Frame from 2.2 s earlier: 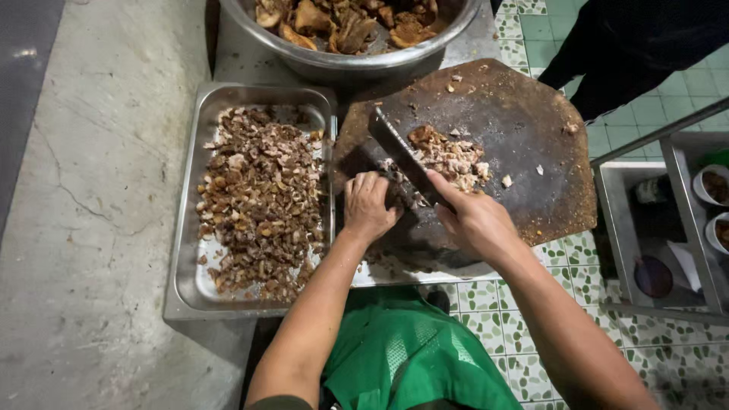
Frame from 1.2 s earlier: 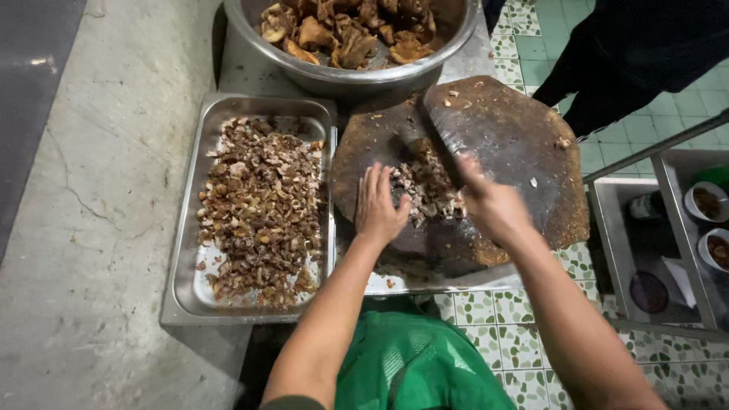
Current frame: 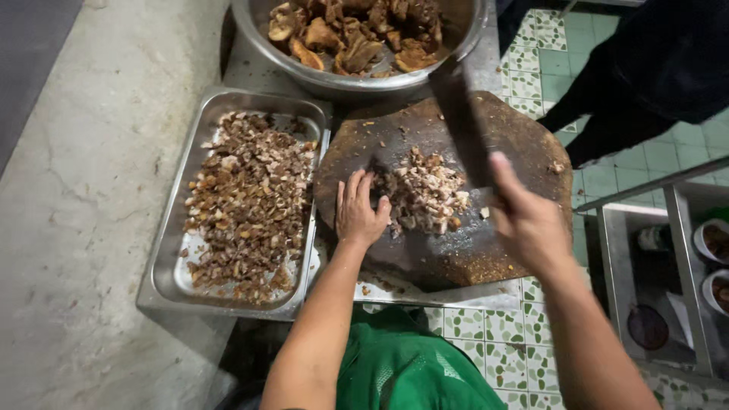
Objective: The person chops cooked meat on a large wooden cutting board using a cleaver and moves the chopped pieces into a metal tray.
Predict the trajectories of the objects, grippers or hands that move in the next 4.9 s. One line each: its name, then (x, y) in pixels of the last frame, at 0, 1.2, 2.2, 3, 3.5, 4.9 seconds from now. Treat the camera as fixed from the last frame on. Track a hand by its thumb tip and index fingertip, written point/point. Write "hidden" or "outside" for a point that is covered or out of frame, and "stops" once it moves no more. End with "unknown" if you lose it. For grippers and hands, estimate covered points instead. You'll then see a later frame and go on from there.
steel meat cleaver: (465, 125) (507, 160) (485, 177) (322, 169) (424, 156) (452, 178)
pile of chopped meat: (424, 192) (425, 193) (405, 199) (275, 151) (277, 168) (277, 168)
left hand: (385, 198)/(370, 172) (397, 203)/(371, 172) (424, 236)/(379, 180) (297, 176)/(299, 170) (196, 254)/(179, 244) (340, 74)/(335, 49)
right hand: (494, 195)/(487, 167) (528, 216)/(537, 180) (508, 229)/(513, 194) (338, 206)/(349, 177) (427, 203)/(433, 162) (469, 215)/(495, 192)

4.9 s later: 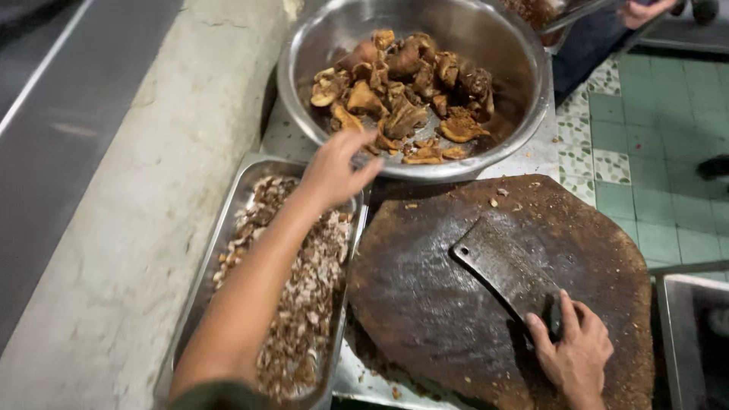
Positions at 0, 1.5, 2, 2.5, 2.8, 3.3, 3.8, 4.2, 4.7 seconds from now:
steel meat cleaver: (509, 271) (506, 269) (525, 273) (575, 322) (611, 340) (530, 272) (534, 262) (525, 254) (508, 321)
golden-brown cooked meat chunk: (403, 117) (451, 112) (484, 303) (479, 318) (493, 314) (489, 307) (488, 311) (480, 307) (469, 305)
left hand: (383, 163)/(377, 132) (434, 127)/(441, 101) (458, 341)/(475, 315) (456, 352)/(465, 344) (453, 323)/(475, 313) (446, 304)/(473, 289) (448, 309)/(474, 296) (445, 304)/(469, 293) (443, 307)/(467, 297)
right hand: (530, 320)/(563, 294) (511, 318)/(547, 291) (550, 350)/(554, 312) (630, 398)/(630, 347) outside/(656, 375) (557, 338)/(562, 288) (557, 337)/(563, 290) (544, 344)/(543, 294) (544, 353)/(554, 329)

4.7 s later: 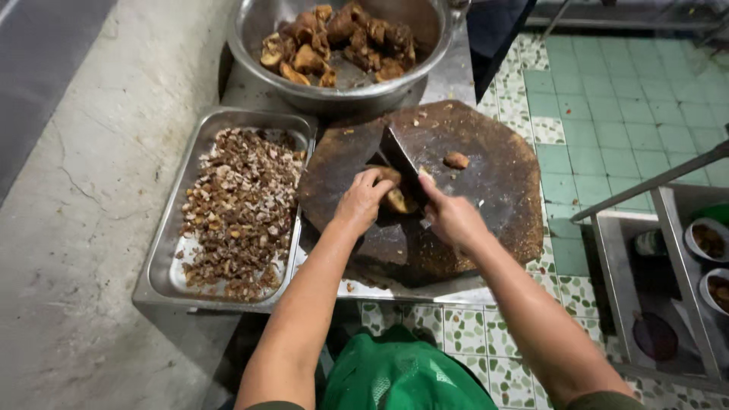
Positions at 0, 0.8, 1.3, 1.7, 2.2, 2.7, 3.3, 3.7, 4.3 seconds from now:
steel meat cleaver: (404, 163) (410, 150) (401, 167) (404, 175) (390, 170) (410, 140) (416, 100) (401, 113) (381, 120)
left hand: (374, 194)/(391, 182) (377, 202)/(389, 190) (382, 203)/(393, 192) (383, 219)/(385, 208) (378, 223)/(379, 212) (379, 226)/(378, 217) (378, 225)/(375, 207) stops
right hand: (429, 180)/(420, 139) (442, 200)/(442, 155) (425, 207)/(417, 166) (428, 220)/(425, 178) (416, 209)/(405, 170) (442, 207)/(445, 166) (455, 186)/(455, 145) (443, 192)/(442, 147) (426, 195)/(416, 159)

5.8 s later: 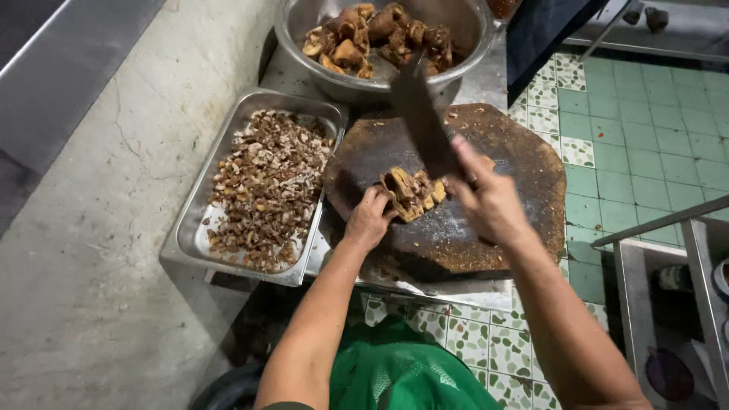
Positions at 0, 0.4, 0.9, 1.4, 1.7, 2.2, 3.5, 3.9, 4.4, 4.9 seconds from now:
steel meat cleaver: (427, 123) (406, 155) (398, 158) (398, 166) (414, 157) (398, 117) (397, 129) (391, 139) (388, 136) (387, 147)
golden-brown cooked meat chunk: (412, 192) (405, 196) (404, 194) (403, 191) (399, 188) (403, 185) (402, 189) (400, 194) stops
left hand: (397, 205)/(390, 188) (392, 215)/(388, 197) (391, 213)/(387, 194) (388, 213)/(384, 198) (383, 212)/(379, 197) (388, 207)/(384, 194) (389, 207)/(384, 200) (382, 212)/(378, 202) stops
right hand: (456, 184)/(458, 140) (427, 197)/(425, 160) (421, 196)/(416, 159) (422, 206)/(417, 168) (444, 208)/(442, 169) (432, 192)/(427, 149) (436, 203)/(429, 164) (431, 199)/(426, 160) (430, 201)/(422, 162) (425, 204)/(420, 165)

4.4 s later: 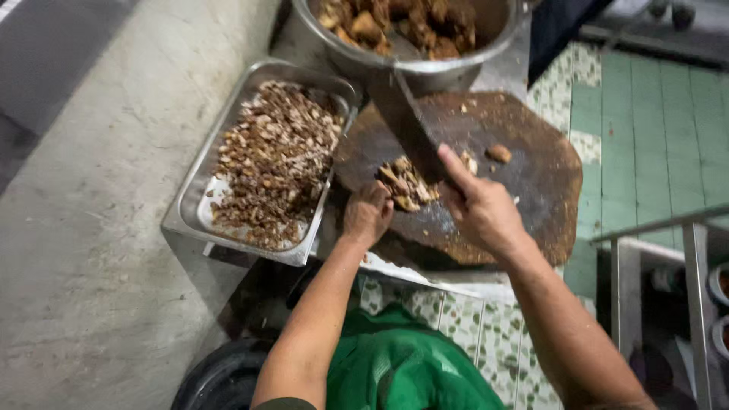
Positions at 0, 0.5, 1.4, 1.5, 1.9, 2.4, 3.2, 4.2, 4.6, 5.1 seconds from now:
steel meat cleaver: (408, 128) (406, 140) (506, 230) (499, 244) (495, 243) (461, 208) (535, 240) (463, 152) stops
golden-brown cooked meat chunk: (410, 183) (407, 184) (428, 175) (432, 172) (438, 176) (439, 178) (449, 182) (436, 179) stops
left hand: (389, 204)/(385, 195) (389, 205)/(383, 195) (394, 196)/(397, 174) (398, 193)/(404, 171) (391, 196)/(455, 158) (404, 208)/(453, 167) (452, 226)/(441, 179) (448, 216)/(447, 189) (448, 214)/(447, 188) (447, 216)/(445, 195)
right hand: (446, 200)/(442, 158) (441, 202)/(439, 161) (505, 279)/(528, 255) (498, 293)/(518, 275) (473, 273)/(499, 261) (461, 243)/(474, 220) (553, 296)/(556, 267) (482, 195)/(481, 157) (487, 187)/(491, 193) (483, 197)/(480, 155)

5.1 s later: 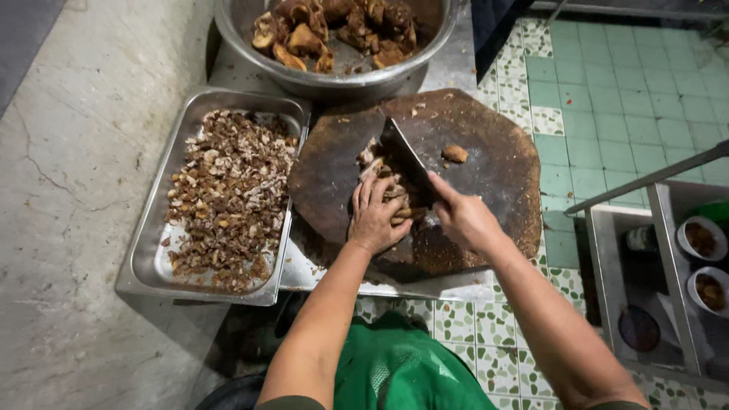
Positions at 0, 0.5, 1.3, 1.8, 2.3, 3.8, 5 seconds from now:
steel meat cleaver: (407, 158) (404, 156) (400, 175) (385, 175) (385, 175) (390, 160) (362, 174)
golden-brown cooked meat chunk: (393, 184) (394, 185) (387, 182) (386, 185) (382, 187) (385, 198) (402, 175)
left hand: (410, 224)/(405, 203) (408, 227)/(402, 209) (402, 221)/(399, 207) (391, 229)/(389, 211) (387, 230)/(383, 208) (386, 236)/(368, 216) (370, 226)/(359, 208)
right hand: (437, 204)/(428, 163) (432, 204)/(427, 169) (422, 218)/(417, 184) (411, 220)/(403, 184) (411, 221)/(405, 181) (432, 228)/(419, 203) (403, 228)/(388, 193)

